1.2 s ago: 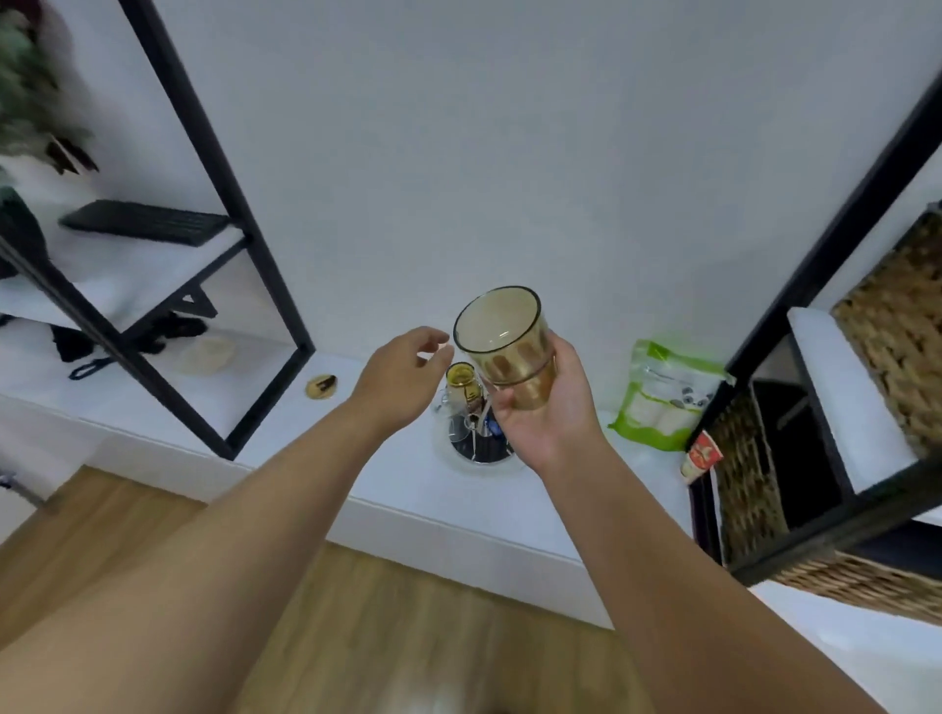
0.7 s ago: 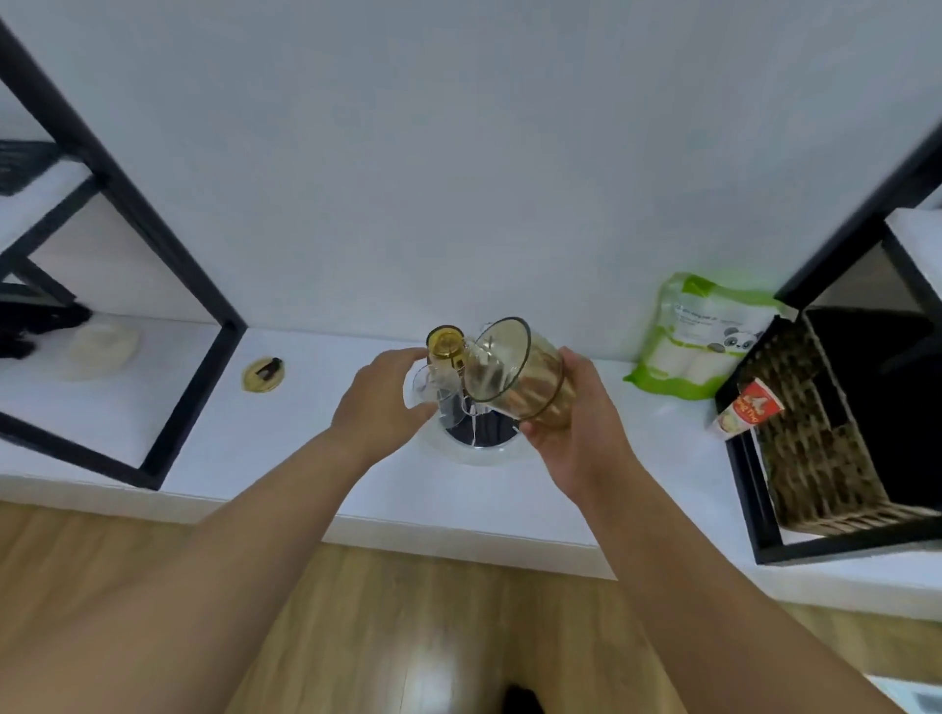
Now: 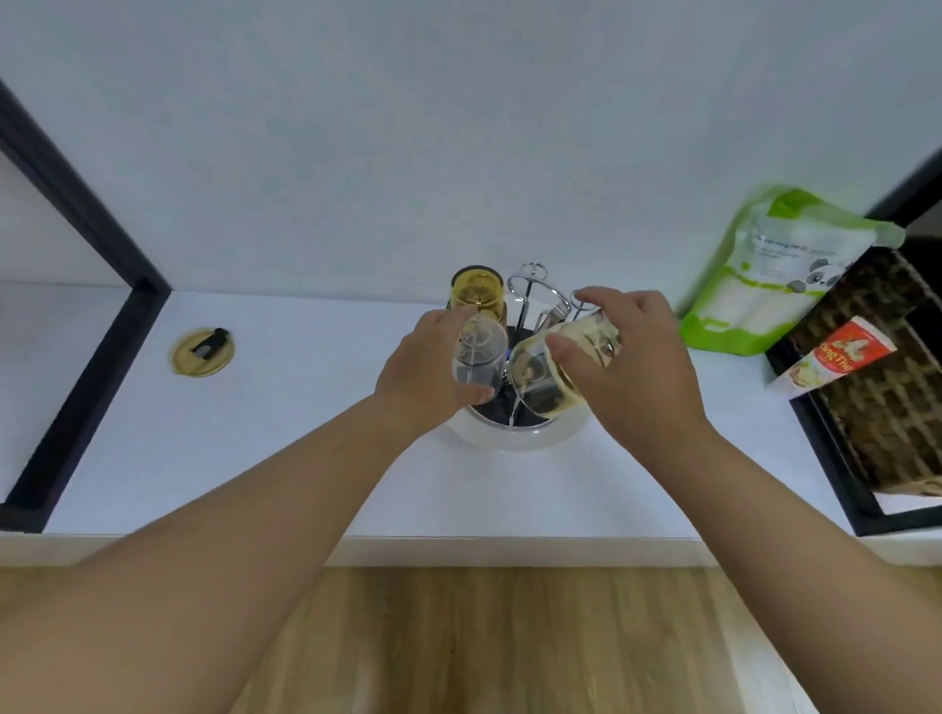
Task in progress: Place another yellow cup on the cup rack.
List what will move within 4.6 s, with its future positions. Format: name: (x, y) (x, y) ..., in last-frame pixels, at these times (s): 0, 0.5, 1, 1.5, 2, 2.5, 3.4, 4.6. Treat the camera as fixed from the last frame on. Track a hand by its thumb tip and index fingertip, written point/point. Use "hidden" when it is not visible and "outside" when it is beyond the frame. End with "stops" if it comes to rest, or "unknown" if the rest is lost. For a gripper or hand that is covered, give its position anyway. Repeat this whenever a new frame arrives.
pale yellow glass cup: (562, 365) (527, 378) (511, 391) (511, 394) (531, 388) (569, 377) (600, 366) (593, 374)
clear glass cup: (480, 352) (474, 358) (471, 355) (467, 355) (479, 373) (517, 397) (527, 395) (535, 403)
dark amber glass cup: (478, 294) (478, 294) (478, 294) (478, 294) (466, 311) (470, 345) (470, 353) (483, 361)
left hand: (495, 394)/(471, 308) (486, 381)/(462, 308) (483, 380)/(460, 310) (478, 380)/(455, 308) (491, 398)/(464, 321) (498, 361)/(482, 313) (475, 350)/(472, 317) (519, 388)/(487, 325)
right hand: (557, 334)/(579, 293) (510, 364)/(523, 306) (495, 395)/(507, 324) (496, 397)/(510, 313) (521, 395)/(526, 316) (533, 426)/(548, 327) (505, 422)/(532, 350) (528, 415)/(567, 334)

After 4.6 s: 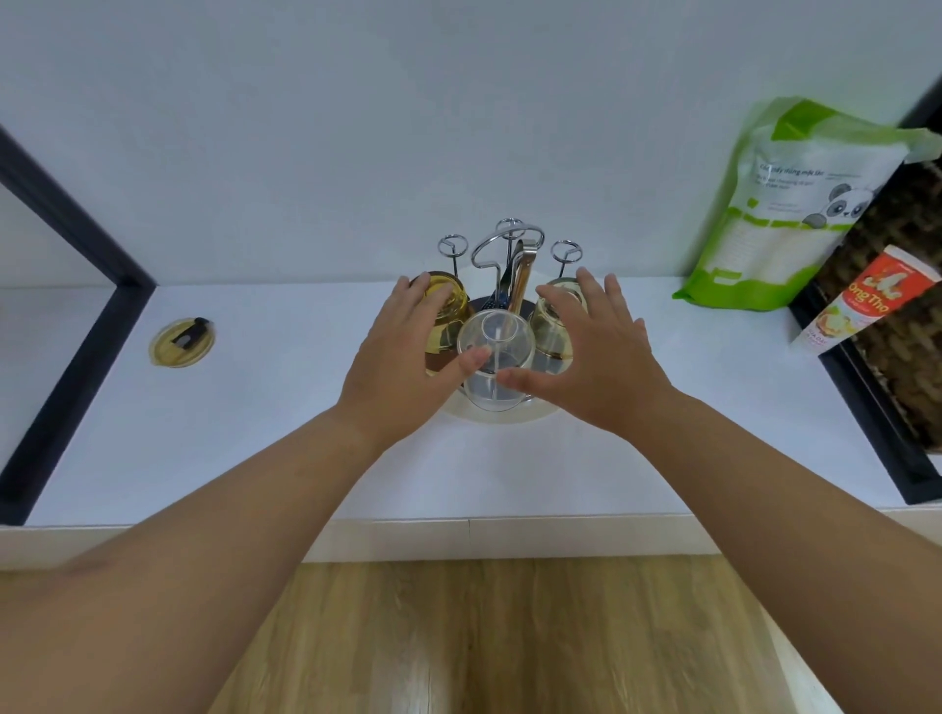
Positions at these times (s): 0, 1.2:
right hand: (496, 374)/(542, 287) (517, 366)/(556, 281)

